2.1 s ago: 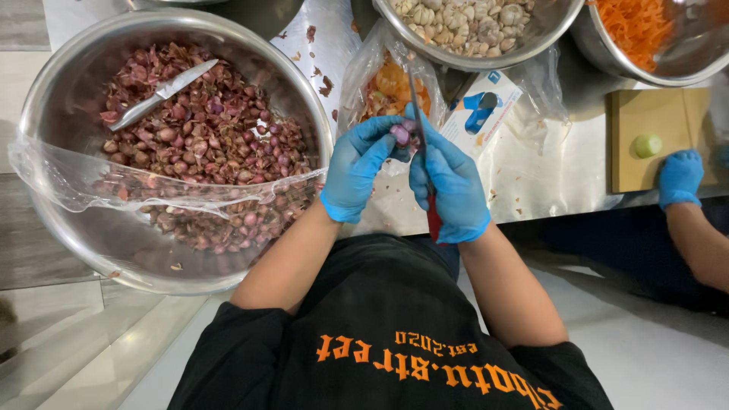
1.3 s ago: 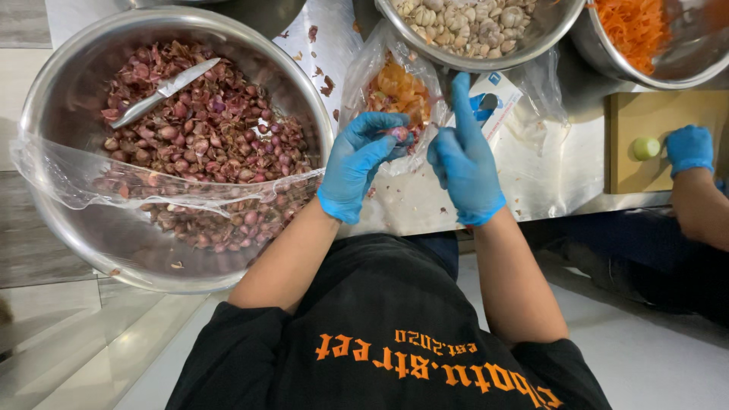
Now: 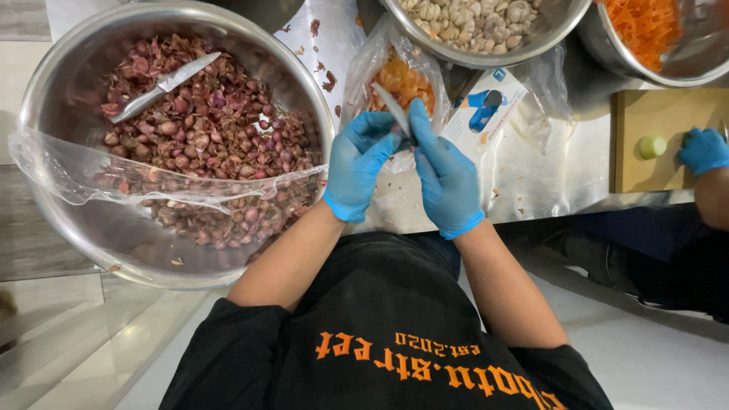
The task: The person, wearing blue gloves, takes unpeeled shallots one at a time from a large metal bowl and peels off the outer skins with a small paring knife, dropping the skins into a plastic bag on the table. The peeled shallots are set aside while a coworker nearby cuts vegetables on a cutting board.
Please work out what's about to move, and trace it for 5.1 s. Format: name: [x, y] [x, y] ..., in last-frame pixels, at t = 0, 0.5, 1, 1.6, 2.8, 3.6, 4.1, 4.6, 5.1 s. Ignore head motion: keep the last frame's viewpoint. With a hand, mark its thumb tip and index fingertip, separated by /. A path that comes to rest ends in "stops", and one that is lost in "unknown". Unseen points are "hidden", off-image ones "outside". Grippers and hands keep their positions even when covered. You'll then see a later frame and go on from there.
red-handled paring knife: [411, 134] [412, 133] [400, 120] [385, 135] [451, 116] [429, 107] [441, 104] [439, 103] [413, 110]
small purple shallot: [399, 131] [402, 114] [390, 118] [378, 114] [410, 124] [421, 100] [417, 84] [404, 93] [397, 95]
left hand: [395, 135]/[398, 120] [390, 120]/[393, 102] [384, 128]/[385, 111] [371, 124]/[371, 107] [400, 131]/[402, 112] [417, 109]/[410, 94] [410, 89]/[412, 74] [395, 92]/[402, 77] [395, 100]/[399, 84]
right hand: [420, 154]/[418, 115] [419, 151]/[418, 92] [408, 138]/[406, 93] [395, 152]/[385, 90] [450, 120]/[452, 79] [436, 124]/[432, 88] [451, 95]/[430, 86] [441, 102]/[435, 70] [415, 124]/[411, 80]

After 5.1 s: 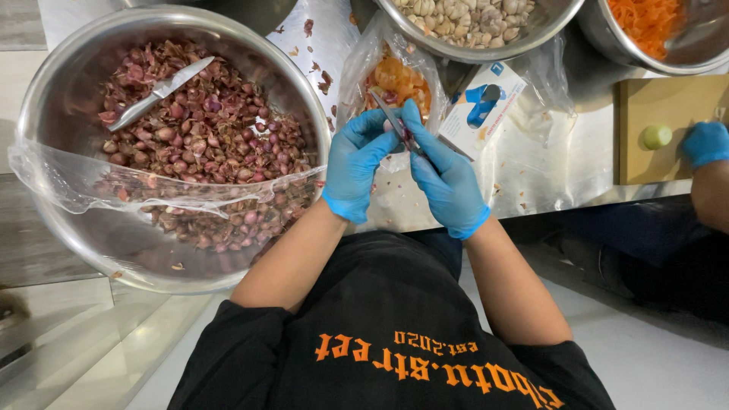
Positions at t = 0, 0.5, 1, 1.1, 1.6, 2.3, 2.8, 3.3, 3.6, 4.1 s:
red-handled paring knife: [411, 146] [403, 137] [396, 137] [411, 133] [387, 154] [398, 145] [425, 134] [367, 174] [381, 184] [394, 234]
small purple shallot: [393, 128] [380, 127] [381, 131] [381, 132] [374, 127] [379, 135] [370, 129] hidden hidden hidden
left hand: [392, 133]/[395, 115] [375, 133]/[376, 110] [380, 136]/[386, 116] [375, 135]/[384, 112] [370, 138]/[373, 113] [365, 138]/[376, 122] [358, 136]/[370, 110] unknown
right hand: [413, 161]/[408, 114] [408, 163]/[407, 115] [407, 161]/[400, 118] [415, 151]/[409, 108] [394, 169]/[392, 107] [401, 155]/[389, 118] [423, 123]/[424, 85] [366, 188]/[375, 151] [379, 201]/[377, 167] [389, 222]/[378, 194]

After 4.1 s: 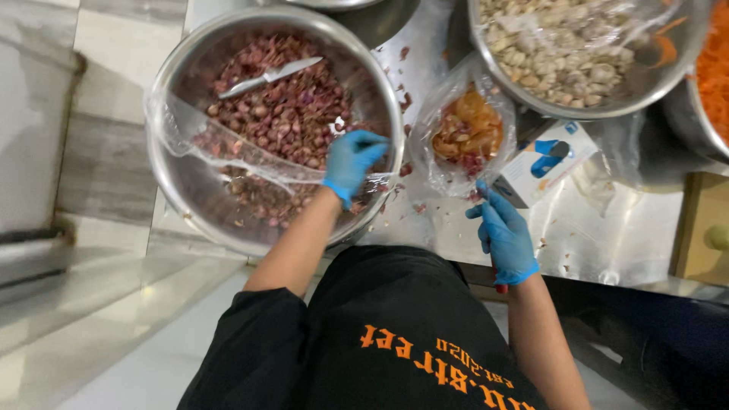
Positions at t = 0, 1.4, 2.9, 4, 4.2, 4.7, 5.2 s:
red-handled paring knife: [484, 219] [484, 139] [558, 33] [568, 29] [567, 16] [584, 23] hidden
small purple shallot: hidden [479, 131] [537, 33] [560, 2] [551, 1] outside [487, 7]
clear plastic bag of peels: [465, 129] [465, 129] [465, 129] [465, 129] [465, 129] [465, 129] [514, 47]
left hand: [386, 144]/[385, 137] [466, 130]/[466, 121] [529, 38]/[533, 18] [547, 18]/outside [546, 17]/outside [543, 3]/outside [488, 6]/outside
right hand: [485, 207]/[478, 185] [481, 149]/[488, 120] [555, 61]/outside [568, 63]/outside [567, 45]/outside [601, 4]/outside [508, 87]/[521, 69]

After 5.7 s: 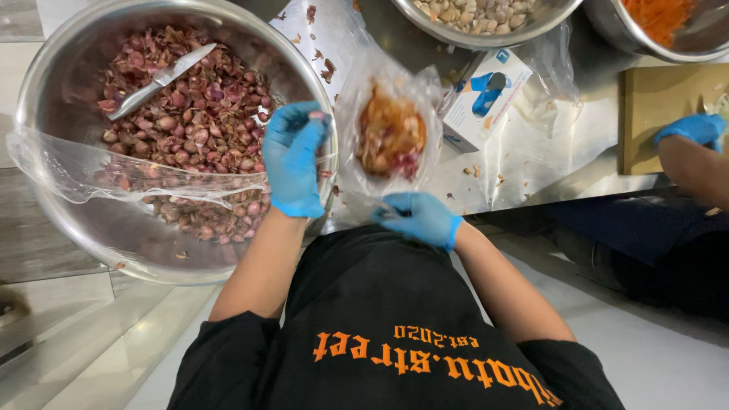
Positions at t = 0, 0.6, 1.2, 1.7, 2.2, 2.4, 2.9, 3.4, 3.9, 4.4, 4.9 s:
red-handled paring knife: hidden [417, 184] [417, 176] [434, 179] [440, 180] [441, 179] [440, 184] [440, 177] [433, 181] [436, 177] [445, 185]
small purple shallot: [317, 116] [402, 161] [407, 168] [413, 163] [420, 163] [423, 158] [418, 160] [408, 151] [416, 158] [419, 156] [414, 152]
clear plastic bag of peels: [390, 134] [408, 145] stops
left hand: [319, 121]/[314, 111] [394, 166]/[393, 159] [405, 170]/[399, 160] [409, 166]/[413, 153] [412, 164]/[416, 156] [414, 159]/[415, 149] [415, 168]/[417, 148] [401, 155]/[402, 140] [412, 167]/[414, 152] [415, 161]/[419, 147] [410, 156]/[417, 139]
right hand: [385, 222]/[378, 210] [421, 199]/[415, 144] [423, 188]/[418, 147] [438, 189]/[430, 147] [441, 184]/[424, 149] [445, 179]/[427, 147] [444, 185]/[422, 156] [443, 188]/[446, 134] [438, 194]/[428, 152] [437, 192]/[431, 147] [449, 181]/[433, 148]

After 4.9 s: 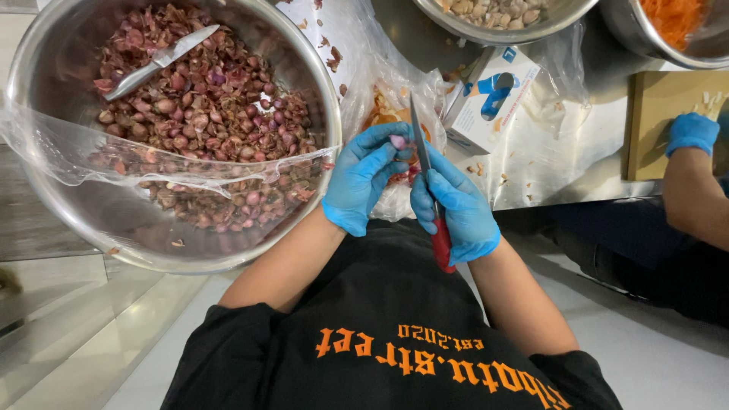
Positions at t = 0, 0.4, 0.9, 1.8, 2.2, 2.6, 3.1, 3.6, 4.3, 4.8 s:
red-handled paring knife: [428, 180] [420, 176] [423, 171] [425, 179] [426, 190] [427, 200] [452, 184] [458, 183] [458, 151] [469, 155]
small purple shallot: [398, 142] [404, 149] [402, 151] [384, 125] hidden hidden hidden hidden hidden hidden
small purple shallot: hidden hidden hidden hidden hidden hidden hidden hidden [430, 150] [458, 159]
left hand: [393, 147]/[401, 129] [395, 157]/[399, 145] [395, 160]/[397, 144] [379, 110]/[381, 101] unknown
right hand: [433, 176]/[418, 139] [421, 193]/[417, 141] [424, 191]/[421, 140] [426, 183]/[420, 147] [428, 188]/[412, 182] [423, 189]/[406, 182] [439, 176]/[424, 171] [446, 177]/[429, 164] [456, 163]/[456, 103] [473, 171]/[461, 124]

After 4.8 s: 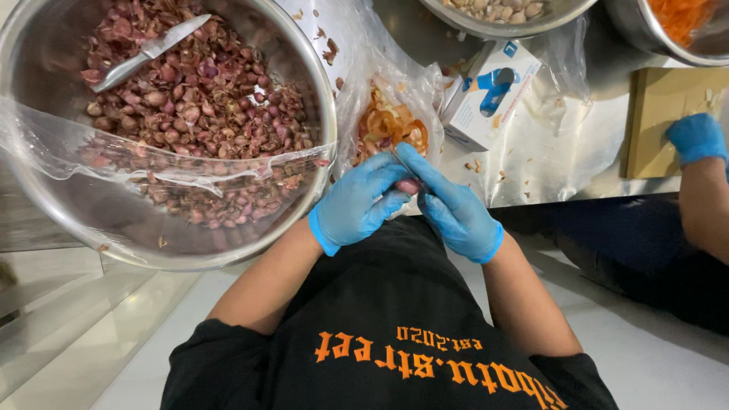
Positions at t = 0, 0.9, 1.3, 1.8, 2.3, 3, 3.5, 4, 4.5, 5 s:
red-handled paring knife: [419, 182] [431, 184] [436, 171] [427, 178] [454, 168] [446, 175] [427, 176] [442, 177] [446, 184] [428, 186]
small purple shallot: [407, 187] [409, 162] [406, 151] [413, 155] [415, 150] [412, 150] [414, 153] [417, 142] [412, 161] [413, 162]
left hand: [407, 195]/[412, 180] [411, 174]/[409, 145] [405, 165]/[411, 141] [411, 171]/[416, 147] [410, 161]/[416, 137] [408, 158]/[410, 138] [408, 162]/[416, 141] [403, 149]/[408, 129] [411, 168]/[411, 143] [413, 179]/[398, 155]
right hand: [423, 199]/[412, 149] [445, 177]/[410, 145] [445, 182]/[449, 109] [435, 191]/[426, 132] [449, 171]/[447, 120] [445, 171]/[436, 126] [436, 190]/[429, 142] [447, 175]/[430, 137] [456, 179]/[432, 139] [430, 201]/[429, 137]

